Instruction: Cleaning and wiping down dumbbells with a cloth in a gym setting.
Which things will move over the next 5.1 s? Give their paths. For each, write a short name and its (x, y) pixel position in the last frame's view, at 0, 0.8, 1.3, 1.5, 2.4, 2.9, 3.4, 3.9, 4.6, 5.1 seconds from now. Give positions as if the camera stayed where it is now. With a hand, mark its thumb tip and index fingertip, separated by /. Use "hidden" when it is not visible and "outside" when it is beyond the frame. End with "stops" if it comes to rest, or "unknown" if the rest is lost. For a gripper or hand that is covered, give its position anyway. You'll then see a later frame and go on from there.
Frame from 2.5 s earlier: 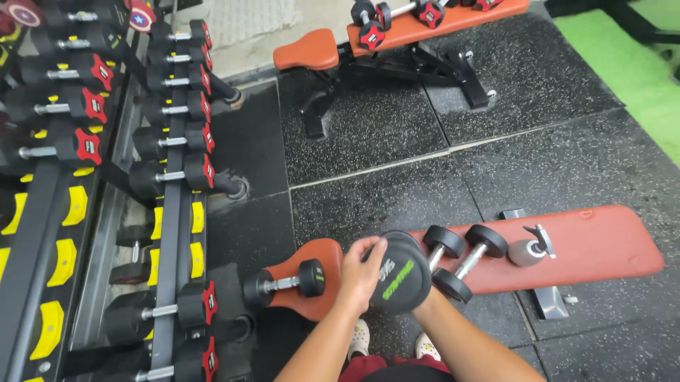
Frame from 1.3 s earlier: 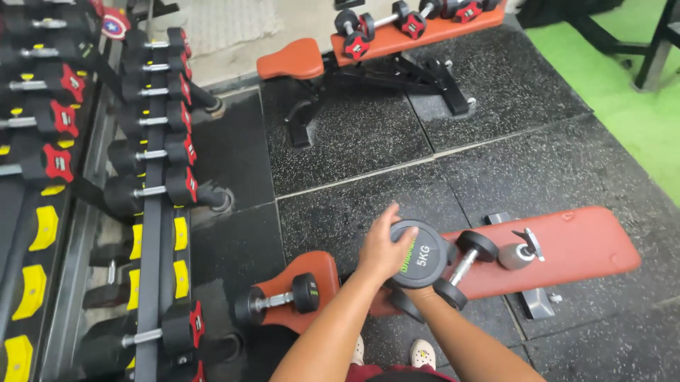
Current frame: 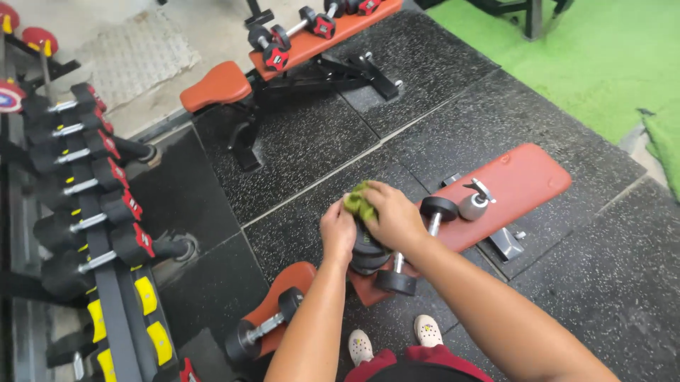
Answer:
black 5 kg dumbbell with green lettering: (368, 242) (364, 236) (364, 235) (366, 235) (362, 233) (370, 235) (378, 225) (385, 239) (388, 232) (377, 242)
green cloth: (360, 203) (411, 222) (377, 189) (388, 199) (372, 240) (395, 203) (402, 212) (380, 195) (399, 166) (365, 209)
left hand: (345, 196)/(354, 199) (342, 198)/(348, 196) (349, 197)/(350, 194) (353, 198)/(352, 196) (324, 194)/(353, 198) (354, 192)/(351, 196) (357, 189)/(352, 196) (356, 188)/(355, 201) (357, 193)/(357, 207) (349, 206)/(325, 193)
right hand: (366, 214)/(360, 190) (406, 234)/(414, 213) (371, 191)/(377, 184) (387, 193)/(381, 193) (369, 263)/(365, 239) (391, 233)/(396, 205) (407, 194)/(388, 196) (393, 206)/(381, 184) (399, 169)/(398, 145) (375, 215)/(373, 184)

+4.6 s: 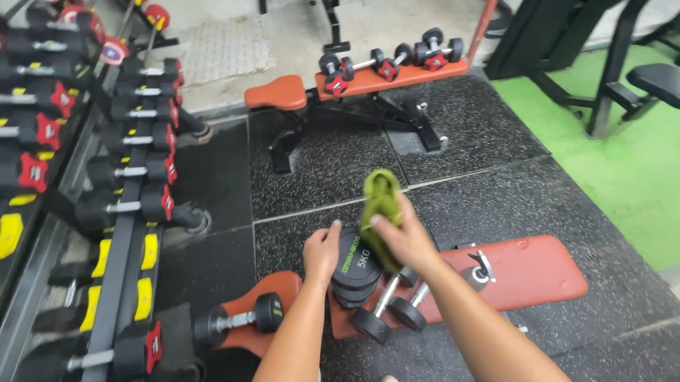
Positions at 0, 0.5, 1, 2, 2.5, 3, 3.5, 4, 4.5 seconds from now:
black 5 kg dumbbell with green lettering: (356, 270) (338, 274) (355, 274) (352, 273) (350, 283) (339, 280) (342, 289) (320, 275) (323, 269)
green cloth: (381, 212) (340, 240) (365, 241) (355, 235) (344, 242) (342, 230) (342, 285) (355, 270) (323, 240)
left hand: (340, 223)/(338, 236) (322, 231)/(308, 212) (363, 248)/(358, 227) (343, 242)/(353, 217) (341, 265)/(362, 240) (335, 224)/(354, 199) (341, 247)/(354, 220) (344, 244)/(344, 226) (336, 220)/(347, 223)
right hand: (379, 215)/(389, 194) (345, 249)/(356, 220) (391, 263)/(395, 257) (382, 256)/(382, 244) (382, 258)/(382, 245) (382, 261)/(383, 249) (348, 264)/(363, 251) (352, 263)/(360, 248) (310, 244)/(333, 224)

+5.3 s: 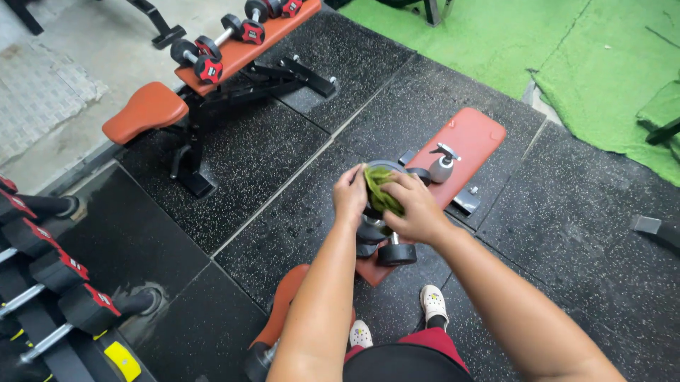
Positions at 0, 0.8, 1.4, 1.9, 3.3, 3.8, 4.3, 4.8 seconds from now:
black 5 kg dumbbell with green lettering: (375, 212) (380, 200) (379, 196) (382, 193) (385, 207) (383, 202) (387, 203) (391, 197)
green cloth: (381, 190) (399, 202) (399, 211) (352, 258) (380, 236) (373, 231) (374, 238) (390, 238)
left hand: (363, 168)/(362, 167) (356, 163)/(361, 167) (367, 162)/(361, 164) (367, 161)/(363, 165) (369, 170)/(371, 173) (370, 171)/(374, 175) (372, 171)/(380, 175) (374, 168)/(380, 174)
right hand: (389, 210)/(386, 184) (414, 213)/(401, 200) (403, 186)/(389, 180) (353, 242)/(350, 227) (379, 228)/(390, 203) (373, 219)/(379, 195) (375, 223)/(379, 198) (348, 224)/(348, 208)

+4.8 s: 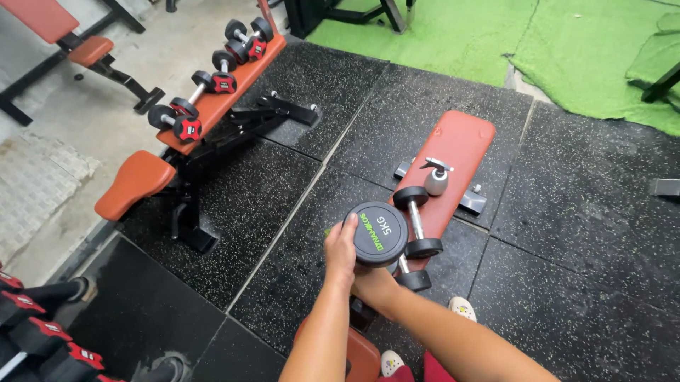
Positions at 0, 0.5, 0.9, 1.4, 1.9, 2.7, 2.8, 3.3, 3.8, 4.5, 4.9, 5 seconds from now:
black 5 kg dumbbell with green lettering: (376, 240) (377, 242) (377, 241) (376, 239) (376, 241) (371, 252) (367, 252) (374, 239) (371, 236) (370, 245) stops
green cloth: (387, 278) (403, 274) (385, 278) (389, 277) (399, 302) (376, 234) (374, 230) (406, 242) (394, 275) (416, 205) (353, 200) (359, 194)
left hand: (352, 215)/(361, 217) (355, 216)/(359, 217) (352, 215)/(359, 216) (350, 216)/(358, 218) (349, 215)/(354, 217) (349, 217)/(348, 222) (346, 217)/(346, 216) (339, 215)/(339, 213) (340, 214)/(343, 213) (342, 217)/(345, 216) (340, 223)/(344, 224) (339, 223)/(344, 222)
right hand: (338, 277)/(336, 259) (423, 275)/(408, 261) (388, 240)/(380, 233) (376, 246)/(371, 233) (409, 280)/(399, 270) (362, 216)/(360, 196) (362, 204)/(365, 187) (384, 207)/(370, 210) (378, 238)/(375, 228) (402, 230)/(399, 224) (367, 213)/(366, 193) (372, 204)/(377, 191)

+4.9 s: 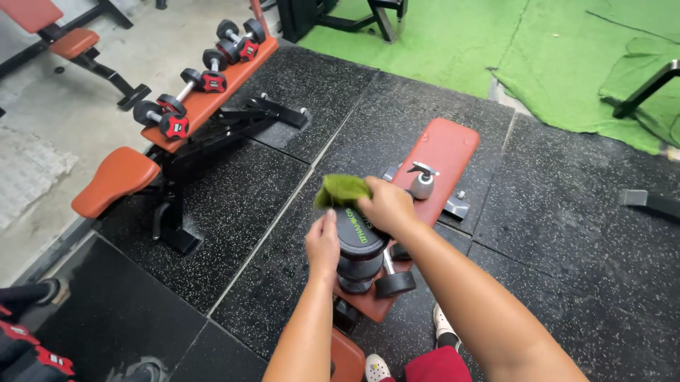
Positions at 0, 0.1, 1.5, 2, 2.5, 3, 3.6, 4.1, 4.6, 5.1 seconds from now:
green cloth: (344, 191) (350, 185) (374, 225) (350, 208) (353, 212) (355, 207) (349, 214) (388, 215) (363, 200) (385, 216)
right hand: (358, 203)/(357, 185) (363, 196)/(368, 184) (398, 251)/(380, 235) (347, 230)/(342, 206) (348, 209)/(346, 192) (353, 194)/(354, 181) (352, 240)/(351, 221) (389, 192)/(388, 186) (364, 230)/(366, 204) (377, 186)/(381, 183)

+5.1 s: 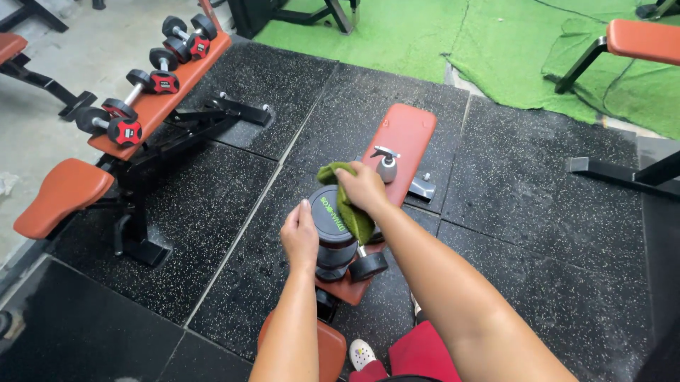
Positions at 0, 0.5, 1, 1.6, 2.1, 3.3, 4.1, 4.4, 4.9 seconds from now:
black 5 kg dumbbell with green lettering: (334, 227) (337, 225) (336, 238) (334, 234) (336, 242) (340, 228) (331, 216) (340, 240) (337, 242)
green cloth: (350, 202) (376, 198) (319, 202) (333, 186) (326, 212) (322, 189) (315, 237) (351, 196) (334, 187)
left hand: (304, 204)/(307, 204) (304, 202)/(307, 203) (303, 202)/(309, 205) (305, 203)/(306, 204) (306, 209)/(308, 204) (326, 188)/(311, 183) (317, 235)/(312, 227) (350, 194)/(326, 186) (357, 210)/(317, 175)
right hand: (339, 173)/(343, 170) (379, 175)/(369, 177) (316, 198)/(319, 181) (336, 188)/(341, 175) (334, 205)/(332, 183) (356, 194)/(343, 197) (354, 187)/(341, 187) (349, 196)/(342, 190) (334, 196)/(337, 179)

